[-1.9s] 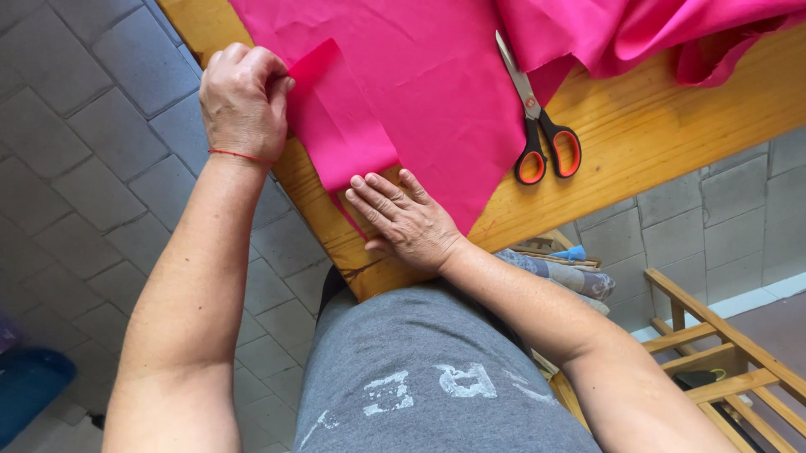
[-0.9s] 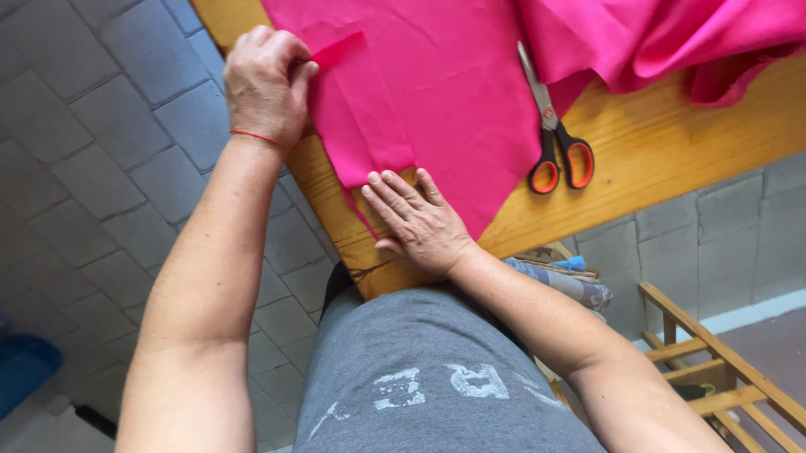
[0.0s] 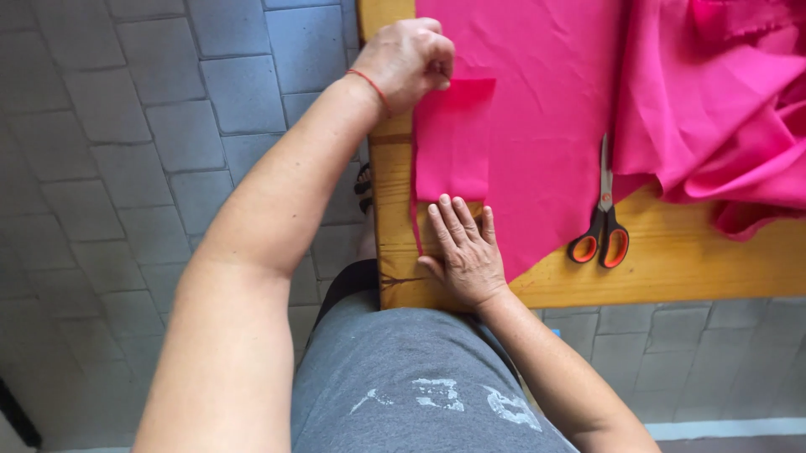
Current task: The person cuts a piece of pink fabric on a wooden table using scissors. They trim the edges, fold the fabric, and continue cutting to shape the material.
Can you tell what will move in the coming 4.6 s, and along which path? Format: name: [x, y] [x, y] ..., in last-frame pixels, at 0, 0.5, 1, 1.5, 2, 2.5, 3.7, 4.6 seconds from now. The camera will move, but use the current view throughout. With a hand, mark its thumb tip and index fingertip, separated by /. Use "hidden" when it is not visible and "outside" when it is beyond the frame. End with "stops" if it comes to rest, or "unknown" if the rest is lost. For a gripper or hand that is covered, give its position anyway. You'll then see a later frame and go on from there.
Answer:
left hand: [443, 82]/[444, 78] [445, 82]/[444, 82] [446, 79]/[444, 77] [451, 90]/[446, 74] [450, 84]/[443, 80] [432, 69]/[428, 65] [417, 82]/[412, 78] [467, 189]/[486, 118]

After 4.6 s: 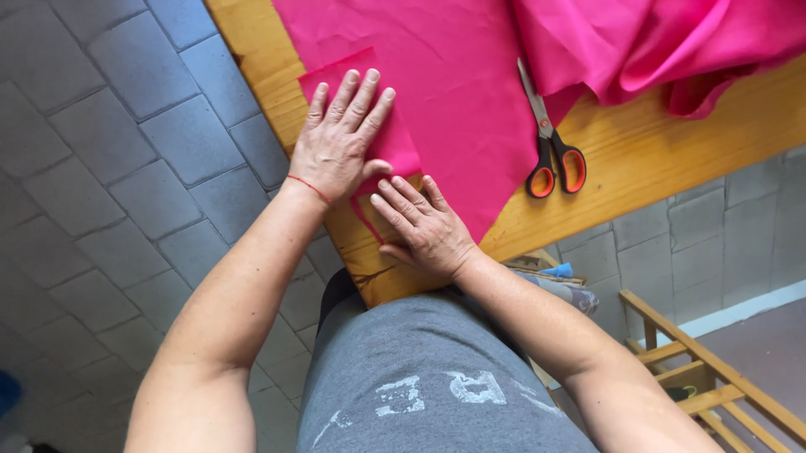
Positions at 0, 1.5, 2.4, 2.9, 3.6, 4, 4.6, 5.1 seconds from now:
pink fabric: [447, 101] [428, 86] [443, 91] [441, 102] [445, 107] [440, 107] [432, 104] [432, 104]
black and orange scissors: [547, 132] [547, 132] [547, 132] [547, 130] [554, 136] [481, 247] [450, 240] [449, 240]
left hand: [399, 170]/[390, 92] [392, 180]/[393, 89] [399, 181]/[409, 113] [403, 237]/[418, 160] stops
right hand: [378, 245]/[375, 198] [381, 240]/[390, 183] [382, 240]/[391, 179] [545, 185]/[566, 149] [556, 182]/[573, 173] [490, 296]/[490, 279] [457, 281]/[461, 280] [451, 280]/[459, 277]

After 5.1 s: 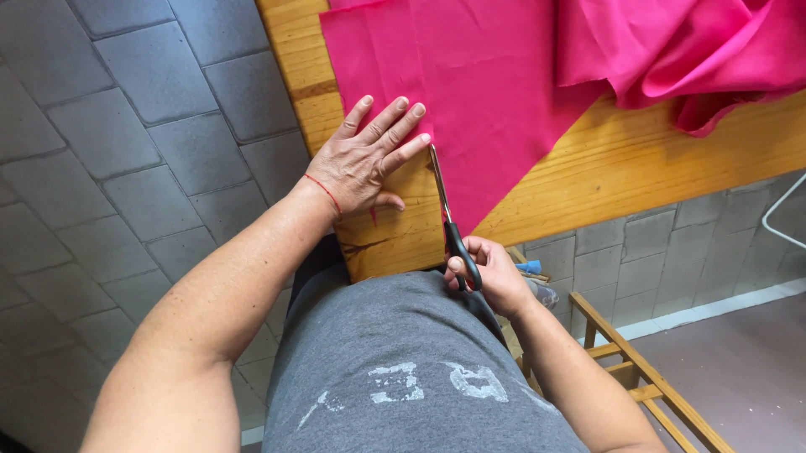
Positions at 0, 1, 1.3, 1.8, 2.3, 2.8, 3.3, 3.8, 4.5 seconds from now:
black and orange scissors: [448, 220] [446, 208] [444, 204] [444, 205] [445, 198] [446, 194] [445, 189] [446, 181] [443, 173]
right hand: [444, 261]/[450, 260] [440, 249]/[446, 248] [436, 243]/[443, 242] [436, 244]/[445, 246] [437, 238]/[448, 238] [434, 233]/[446, 235] [435, 228]/[448, 231] [435, 220]/[448, 222] [432, 212]/[446, 215]

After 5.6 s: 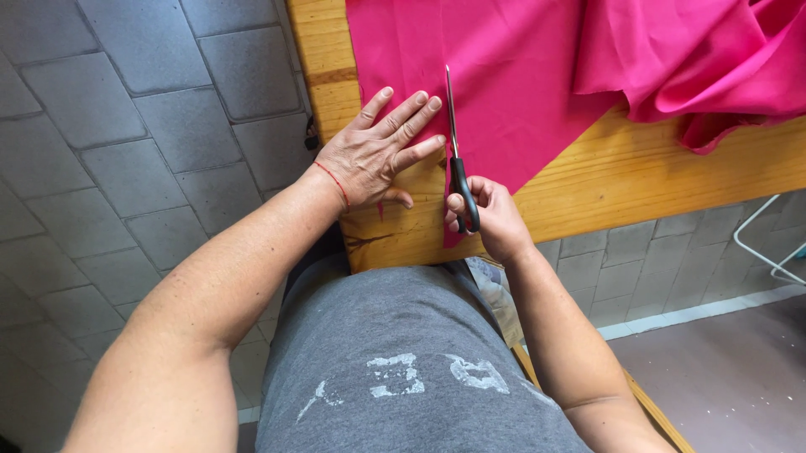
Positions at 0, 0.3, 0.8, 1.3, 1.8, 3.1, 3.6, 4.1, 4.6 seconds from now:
black and orange scissors: [456, 157] [454, 155] [454, 146] [452, 138] [453, 131] [450, 106] [452, 95] [452, 84] [452, 79]
right hand: [442, 197]/[455, 201] [440, 194]/[454, 199] [436, 185]/[450, 191] [436, 178]/[451, 184] [436, 171]/[449, 178] [432, 145]/[446, 156] [435, 134]/[448, 146] [432, 122]/[447, 136] [431, 118]/[447, 133]

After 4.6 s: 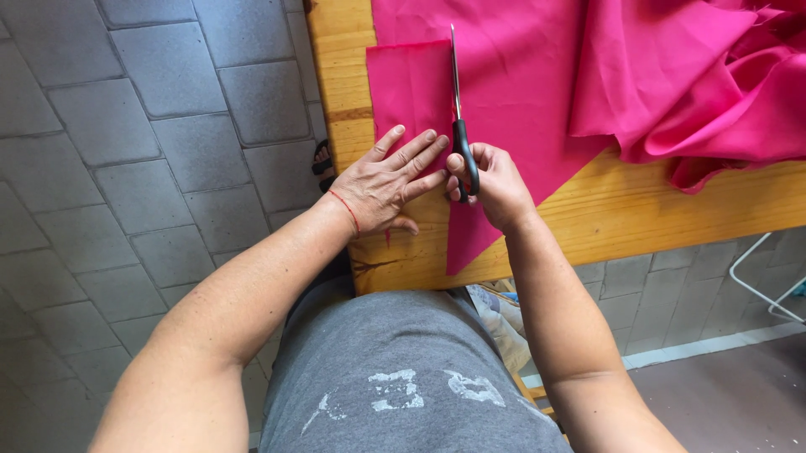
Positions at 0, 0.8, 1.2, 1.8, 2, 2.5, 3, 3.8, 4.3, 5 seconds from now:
pink fabric: [481, 103] [483, 102] [483, 101] [485, 91] [489, 89] [482, 73] [520, 12] outside outside outside
black and orange scissors: [458, 120] [459, 112] [519, 205] [571, 215] [572, 215] [573, 207] stops
left hand: [413, 239]/[451, 172] [413, 238]/[451, 171] [413, 245]/[452, 166] [390, 83]/[391, 40] [392, 74]/[386, 53] outside outside outside outside outside
right hand: [439, 153]/[453, 167] [440, 148]/[453, 162] [498, 244]/[516, 234] [552, 251]/[589, 239] [548, 252]/[586, 239] [383, 180]/[423, 151] [360, 132]/[396, 104] [312, 66]/[378, 21] [313, 67]/[389, 20] [310, 77]/[377, 24]

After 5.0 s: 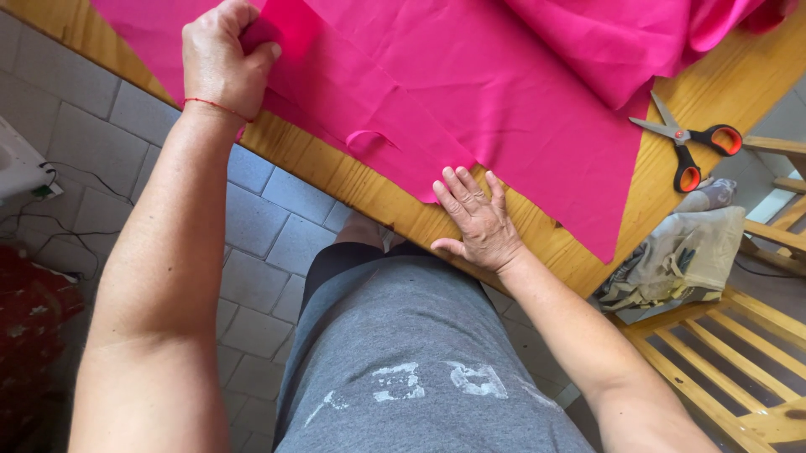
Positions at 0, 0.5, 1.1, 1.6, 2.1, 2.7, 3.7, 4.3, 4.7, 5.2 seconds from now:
left hand: [266, 54]/[269, 40] [255, 58]/[254, 46] [260, 66]/[248, 54] [261, 66]/[245, 47] [355, 131]/[296, 33] [423, 238]/[436, 154] [439, 276]/[455, 200] [441, 278]/[462, 203] [366, 155]/[309, 60] [322, 131]/[270, 52]
right hand: [429, 246]/[437, 187] [435, 245]/[440, 189] [436, 245]/[441, 188] [436, 244]/[440, 188] [438, 247]/[439, 188] [438, 254]/[443, 184] [454, 228]/[457, 172] [451, 236]/[457, 175] stops

